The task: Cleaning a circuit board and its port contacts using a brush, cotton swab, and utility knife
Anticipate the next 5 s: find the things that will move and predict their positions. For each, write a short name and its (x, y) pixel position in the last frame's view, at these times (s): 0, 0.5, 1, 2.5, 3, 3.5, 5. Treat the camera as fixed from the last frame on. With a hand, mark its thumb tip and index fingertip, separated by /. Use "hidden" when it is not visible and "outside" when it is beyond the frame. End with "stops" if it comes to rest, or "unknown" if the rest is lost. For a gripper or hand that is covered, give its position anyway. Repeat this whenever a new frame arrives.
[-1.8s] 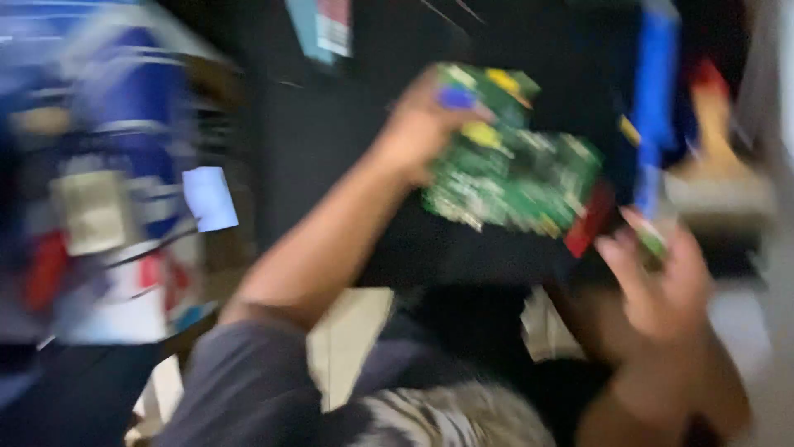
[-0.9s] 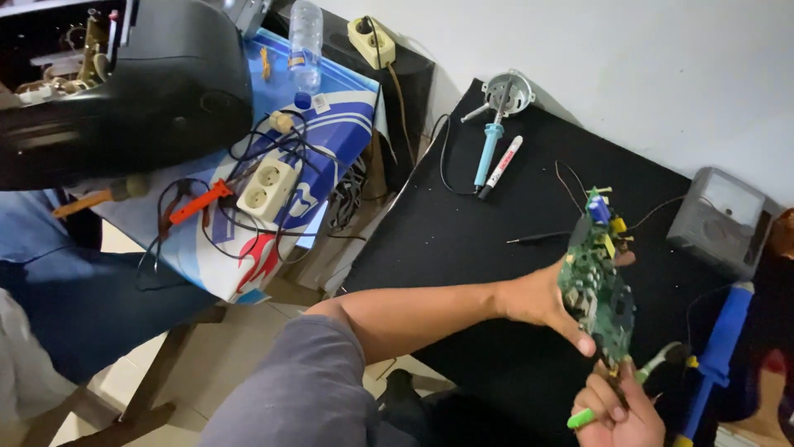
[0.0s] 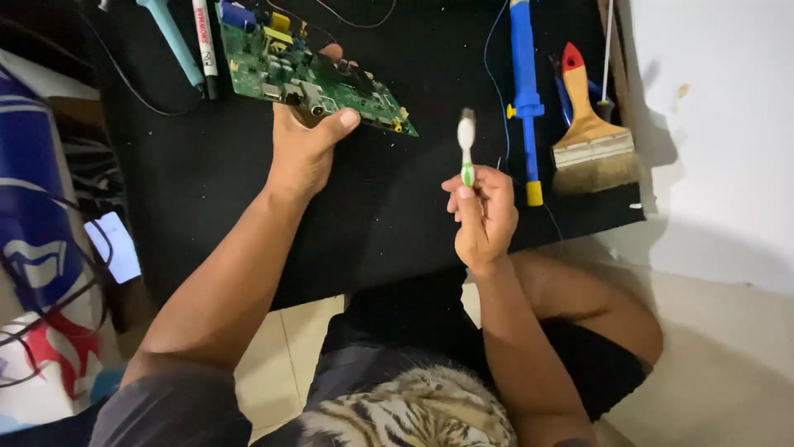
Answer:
green circuit board: (310, 77) (303, 75) (305, 79) (291, 100) (262, 83) (257, 86) (280, 88)
green and white toothbrush: (468, 168) (427, 170) (432, 171) (434, 171) (425, 166) (418, 173) (435, 168)
left hand: (349, 121)/(316, 53) (354, 119)/(321, 55) (348, 121)/(308, 57) (339, 156)/(352, 120) (320, 134)/(347, 125) (309, 138)/(340, 134) (326, 130)/(360, 127)
right hand: (465, 189)/(468, 173) (429, 186)/(431, 170) (431, 187)/(437, 170) (445, 194)/(440, 167) (432, 188)/(427, 165) (434, 191)/(426, 172) (442, 187)/(439, 164)

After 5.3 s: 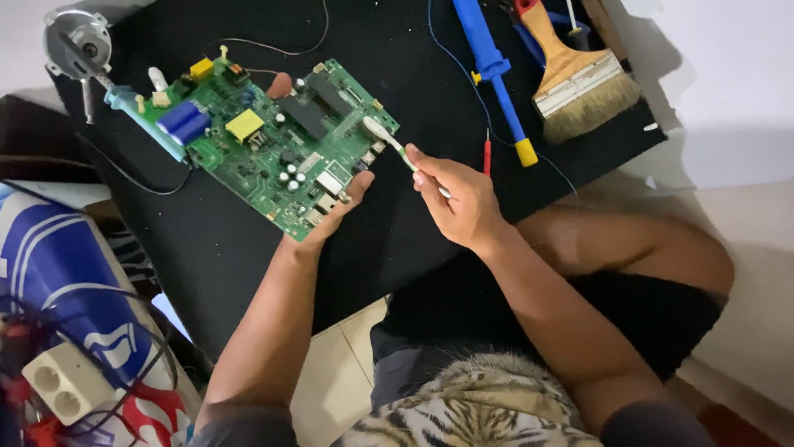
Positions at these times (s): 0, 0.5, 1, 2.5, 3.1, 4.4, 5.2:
green circuit board: (275, 139) (258, 136) (261, 141) (272, 127) (264, 129) (283, 126) (268, 106)
green and white toothbrush: (407, 156) (407, 159) (402, 157) (394, 165) (402, 159) (383, 169) (377, 166)
left hand: (357, 176)/(336, 131) (325, 171)/(326, 127) (350, 174)/(335, 137) (338, 164)/(320, 140) (335, 167)/(311, 133) (339, 184)/(322, 142) (329, 156)/(322, 143)
right hand: (420, 173)/(409, 153) (420, 173)/(409, 153) (413, 173)/(401, 153) (412, 178)/(405, 158) (420, 172)/(415, 149) (387, 186)/(397, 161) (390, 174)/(387, 156)

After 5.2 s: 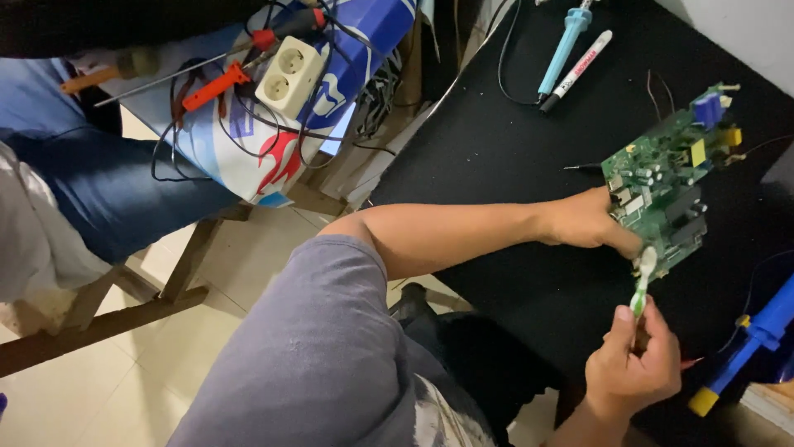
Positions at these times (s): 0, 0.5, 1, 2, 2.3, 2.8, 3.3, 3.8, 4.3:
green circuit board: (664, 184) (659, 195) (656, 197) (666, 200) (660, 204) (681, 222) (682, 231) (686, 231) (679, 230)
green and white toothbrush: (639, 299) (679, 304) (716, 256) stops
left hand: (632, 253)/(640, 241) (628, 249)/(641, 237) (628, 253)/(641, 242) (622, 260)/(626, 254) (626, 263)/(654, 233) (612, 278)/(626, 267) (619, 276)/(626, 266) (628, 278)/(642, 263) (637, 274)/(645, 258)
right hand: (630, 310)/(648, 302) (669, 328)/(712, 322) (631, 309)/(658, 304) (624, 302)/(649, 305) (628, 298)/(649, 305) (636, 318)/(697, 303) (644, 319)/(696, 304) (652, 331)/(710, 300) (659, 334)/(698, 317)

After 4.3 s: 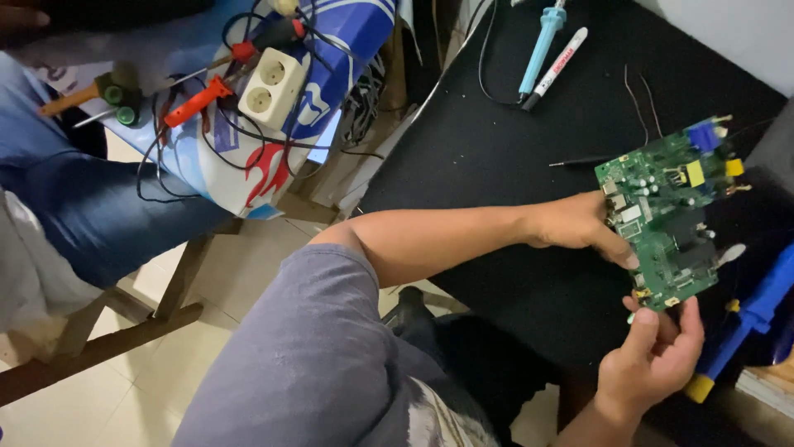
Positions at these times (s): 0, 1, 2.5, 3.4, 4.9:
green circuit board: (667, 211) (665, 210) (669, 212) (661, 196) (664, 244)
left hand: (627, 258)/(634, 241) (637, 241)/(658, 221) (631, 245)/(639, 234) (607, 235)/(619, 204) (485, 152)/(503, 145)
right hand: (649, 316)/(687, 297) (625, 301)/(655, 299) (614, 303)/(646, 308) (626, 303)/(623, 325) (600, 277)/(609, 285)

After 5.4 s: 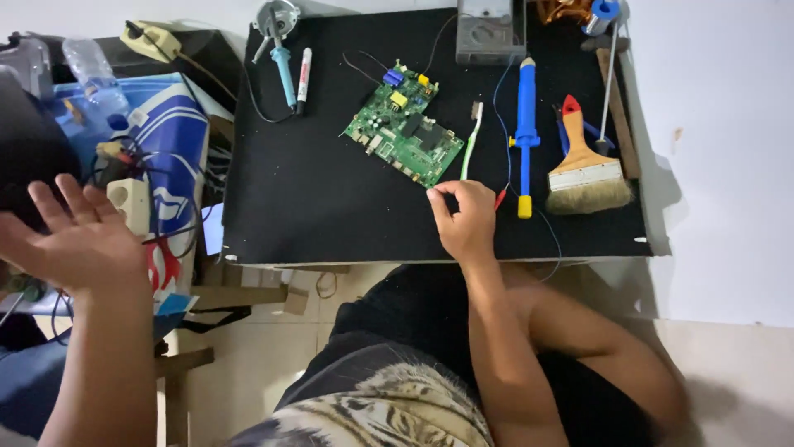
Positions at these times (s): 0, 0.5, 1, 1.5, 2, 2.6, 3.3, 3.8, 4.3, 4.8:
green circuit board: (403, 128) (403, 128) (403, 128) (403, 128) (422, 134) (420, 118) (384, 59) (379, 54) (407, 78) (448, 119)
red-orange utility knife: (192, 240) (307, 230) (415, 221) (462, 189) (546, 179) (533, 182) (499, 129) (454, 111) (489, 117) (506, 195)
left hand: (6, 239)/(0, 207) (103, 165)/(111, 156) (397, 238)/(398, 236) (417, 174)/(420, 134) (390, 133)/(382, 102) (392, 109)/(403, 89) (331, 69)/(368, 55) (365, 97)/(379, 66) (390, 125)/(394, 83) (428, 145)/(448, 97)
right hand: (432, 194)/(437, 191) (438, 202)/(443, 206) (456, 218)/(505, 181) (468, 212)/(476, 202) (525, 209)/(532, 200) (524, 196)/(517, 172) (487, 128)/(481, 117) (429, 98)/(434, 80) (467, 105)/(472, 88) (477, 165)/(484, 156)

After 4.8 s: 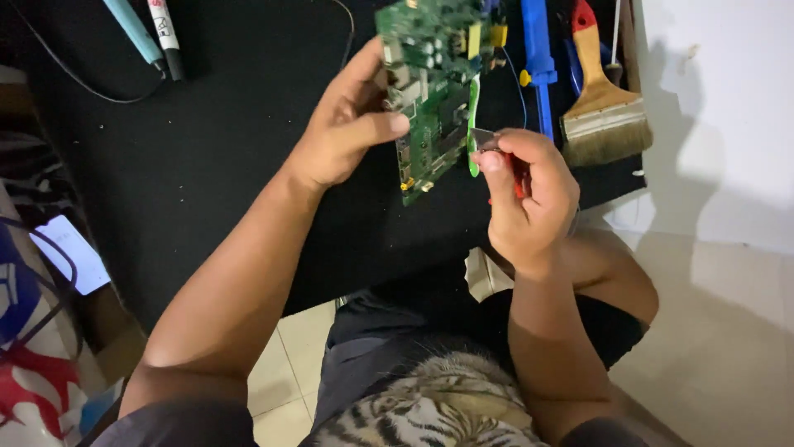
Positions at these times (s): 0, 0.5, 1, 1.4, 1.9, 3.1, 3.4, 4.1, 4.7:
green circuit board: (434, 93) (439, 99) (426, 95) (434, 98) (448, 107) (450, 112) (447, 112) (440, 111) (439, 113)
red-orange utility knife: (506, 168) (481, 183) (459, 185) (493, 192) (492, 187) (531, 191) (522, 190) (468, 179) (460, 188)
left hand: (397, 130)/(414, 41) (425, 132)/(415, 37) (431, 159)/(389, 45) (418, 180)/(409, 59) (444, 192)/(451, 80) (448, 195)/(455, 87) (447, 192)/(451, 86) (434, 186)/(431, 88) (434, 188)/(430, 87)
right hand: (486, 157)/(495, 143) (444, 178)/(460, 154) (438, 182)/(454, 156) (466, 205)/(484, 164) (480, 188)/(479, 178) (472, 185)/(473, 180) (468, 184)/(470, 178) (469, 183)/(476, 179) (463, 188)/(471, 181)

